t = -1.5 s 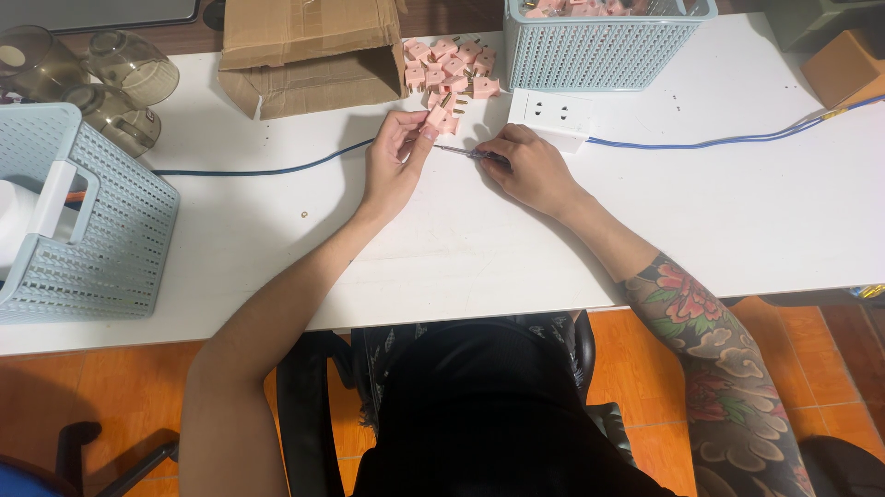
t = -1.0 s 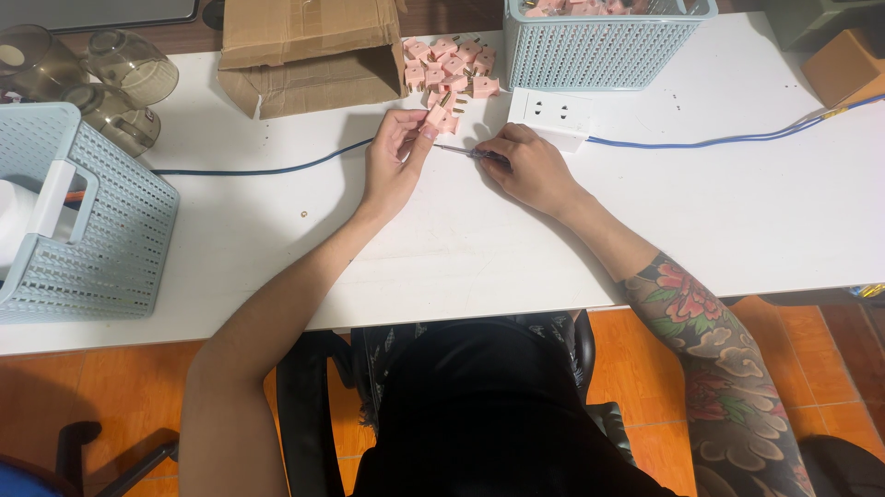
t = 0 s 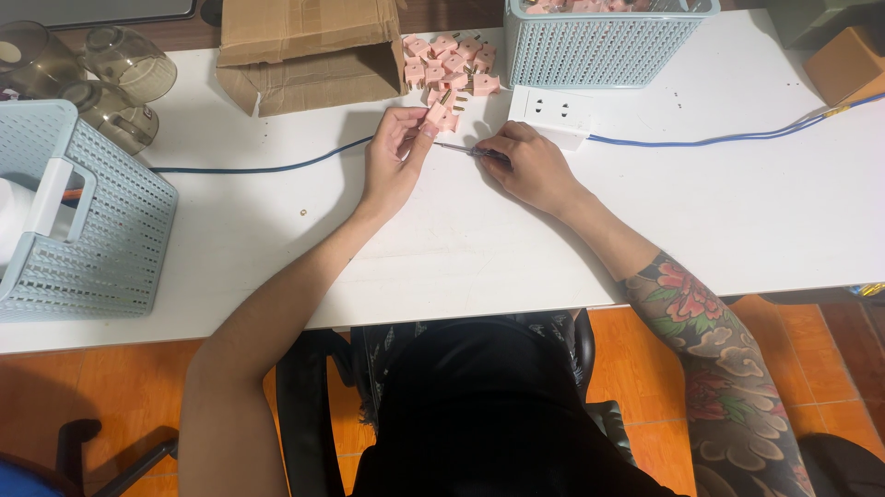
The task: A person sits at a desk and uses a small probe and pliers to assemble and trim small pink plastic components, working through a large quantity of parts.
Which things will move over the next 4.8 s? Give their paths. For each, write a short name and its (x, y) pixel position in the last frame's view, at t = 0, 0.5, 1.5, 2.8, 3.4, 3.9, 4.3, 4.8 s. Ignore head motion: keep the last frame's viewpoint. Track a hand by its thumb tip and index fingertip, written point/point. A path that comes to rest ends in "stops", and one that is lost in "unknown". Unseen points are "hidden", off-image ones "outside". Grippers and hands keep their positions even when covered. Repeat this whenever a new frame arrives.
pink electrical plug: (437, 113) (438, 115) (441, 117) (464, 144) (291, 86) (286, 77) (281, 67) (274, 54)
left hand: (432, 129)/(423, 113) (432, 128)/(423, 113) (434, 130)/(428, 102) (456, 162)/(464, 127) (331, 127)/(309, 93) (338, 120)/(326, 99) (347, 111)/(329, 92) (389, 128)/(378, 127)
right hand: (485, 160)/(483, 147) (485, 160)/(482, 149) (480, 155)/(481, 134) (468, 156)/(471, 133) (304, 92)/(296, 75) (280, 59)/(295, 65) (290, 50)/(305, 56) (455, 120)/(452, 102)

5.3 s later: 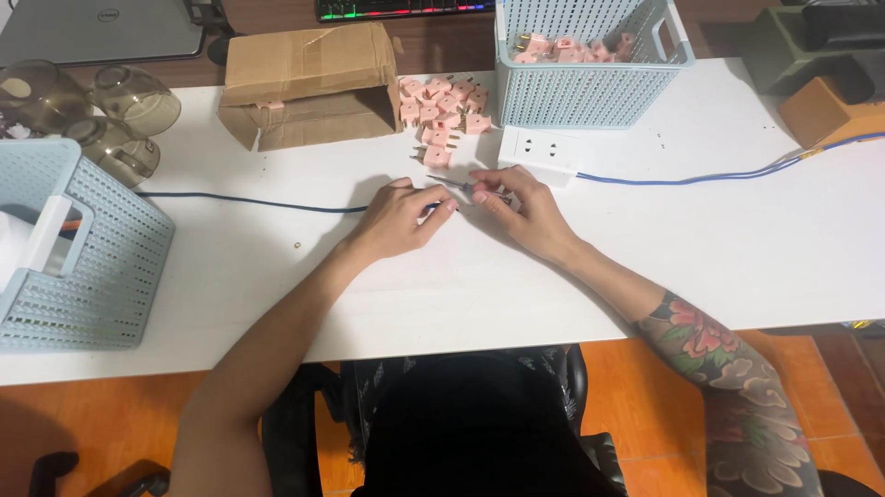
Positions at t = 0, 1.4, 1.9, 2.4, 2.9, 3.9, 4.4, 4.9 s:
right hand: (474, 195)/(471, 181) (472, 209)/(470, 210) (479, 202)/(481, 203) stops

